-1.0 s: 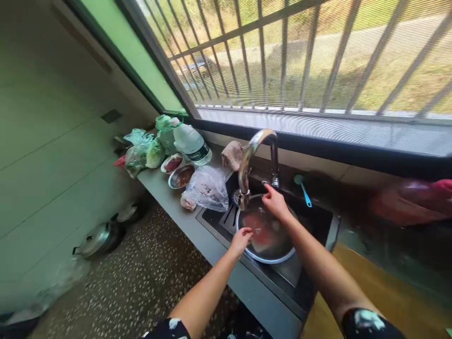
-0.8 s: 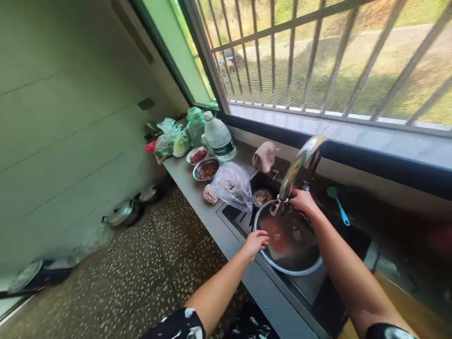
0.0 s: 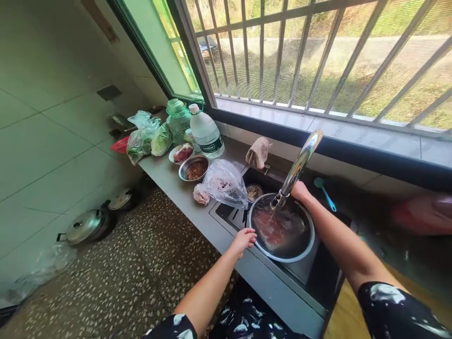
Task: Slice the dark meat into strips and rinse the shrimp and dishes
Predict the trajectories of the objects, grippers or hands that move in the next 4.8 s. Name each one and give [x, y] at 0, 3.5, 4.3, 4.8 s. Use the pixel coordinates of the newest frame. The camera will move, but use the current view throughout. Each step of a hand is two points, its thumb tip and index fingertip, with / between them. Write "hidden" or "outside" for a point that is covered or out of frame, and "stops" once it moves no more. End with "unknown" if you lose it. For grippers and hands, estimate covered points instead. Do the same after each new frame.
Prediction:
left hand: [255, 235]/[254, 233] [265, 224]/[264, 218] [268, 231]/[264, 216] [271, 230]/[268, 219]
right hand: [286, 191]/[286, 191] [279, 237]/[276, 240] [285, 232]/[283, 228] [294, 235]/[290, 231]

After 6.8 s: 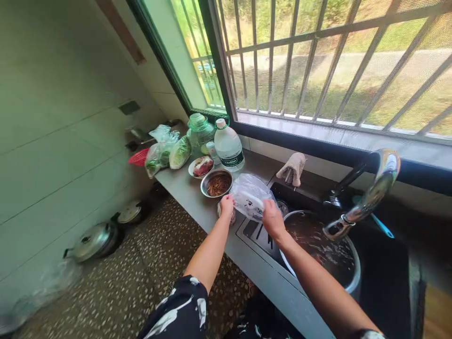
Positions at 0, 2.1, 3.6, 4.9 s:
white plastic tray: [249, 201] [245, 189] stops
blue-and-white patterned bowl: [278, 206] [278, 206] hidden [292, 219]
left hand: [233, 195]/[233, 196] [230, 199]/[225, 195] [259, 220]/[261, 220] [294, 224]/[290, 214]
right hand: [265, 211]/[260, 206] [276, 208]/[273, 208] unknown

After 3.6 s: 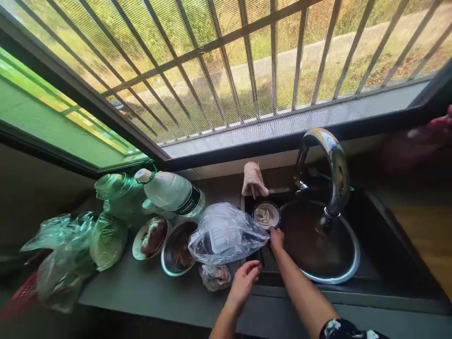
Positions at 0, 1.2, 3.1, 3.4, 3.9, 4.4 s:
clear plastic bag: [225, 234] [225, 234] [196, 254] stops
blue-and-white patterned bowl: hidden [281, 230] [256, 249] [279, 250] [283, 250] [239, 236]
left hand: [258, 265]/[259, 260] [291, 237]/[280, 226] [180, 234]/[171, 226] [282, 251]/[281, 240] [283, 244]/[285, 240] [230, 247]/[230, 248]

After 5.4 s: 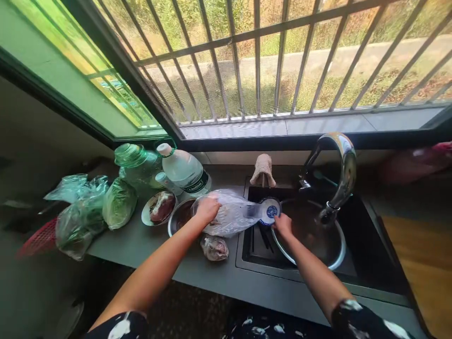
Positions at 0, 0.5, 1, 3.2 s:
left hand: [219, 207]/[219, 209] [217, 213]/[219, 211] [226, 214]/[225, 208] outside

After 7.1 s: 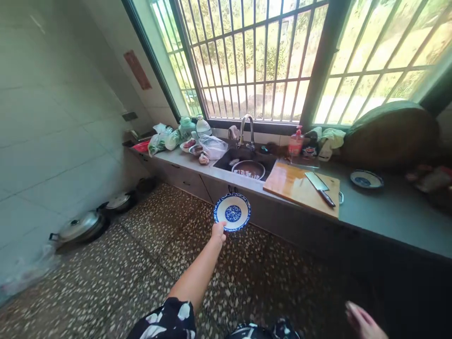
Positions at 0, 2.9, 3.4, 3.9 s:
blue-and-white patterned plate: [232, 213] [230, 147] [226, 149] [227, 152]
left hand: [227, 222]/[226, 218] [226, 149]/[229, 146] [221, 151]/[222, 147] [222, 153]/[223, 149]

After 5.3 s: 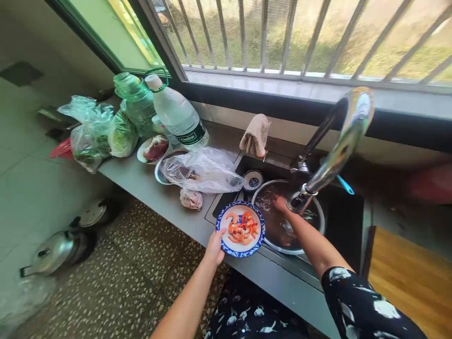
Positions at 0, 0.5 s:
blue-and-white patterned plate: [241, 229] [218, 236]
bunch of shrimp: [242, 228] [220, 234]
left hand: [229, 229]/[229, 222] [205, 238]/[206, 233]

